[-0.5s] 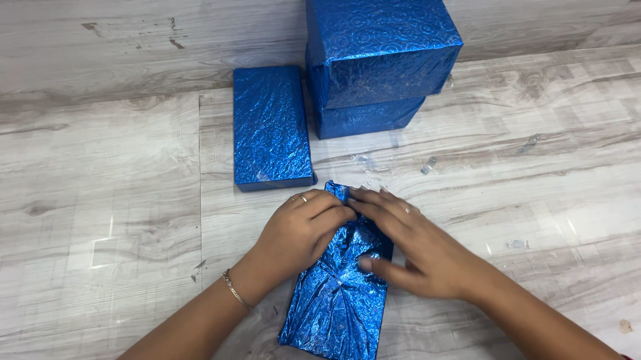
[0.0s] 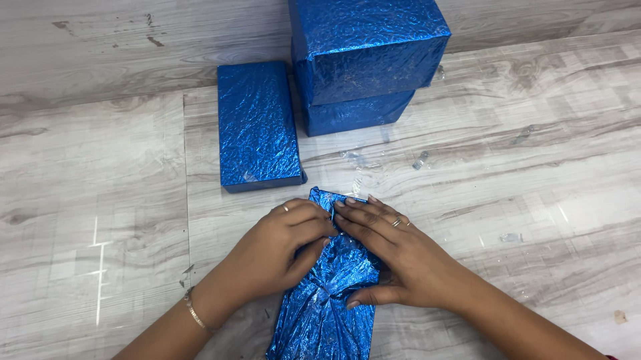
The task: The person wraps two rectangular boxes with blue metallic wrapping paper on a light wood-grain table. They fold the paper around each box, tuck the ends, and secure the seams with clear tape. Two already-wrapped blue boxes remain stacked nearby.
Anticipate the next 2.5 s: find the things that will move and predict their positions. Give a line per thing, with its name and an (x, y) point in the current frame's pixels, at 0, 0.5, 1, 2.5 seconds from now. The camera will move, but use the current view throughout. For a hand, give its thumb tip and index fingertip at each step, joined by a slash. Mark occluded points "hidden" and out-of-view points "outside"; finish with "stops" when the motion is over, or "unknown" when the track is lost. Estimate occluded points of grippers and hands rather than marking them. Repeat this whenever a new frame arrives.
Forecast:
left hand: (323, 248)/(332, 236) (333, 269)/(334, 242) stops
right hand: (353, 311)/(341, 223) (365, 276)/(359, 218) (466, 233)/(460, 222) (449, 239)/(457, 221)

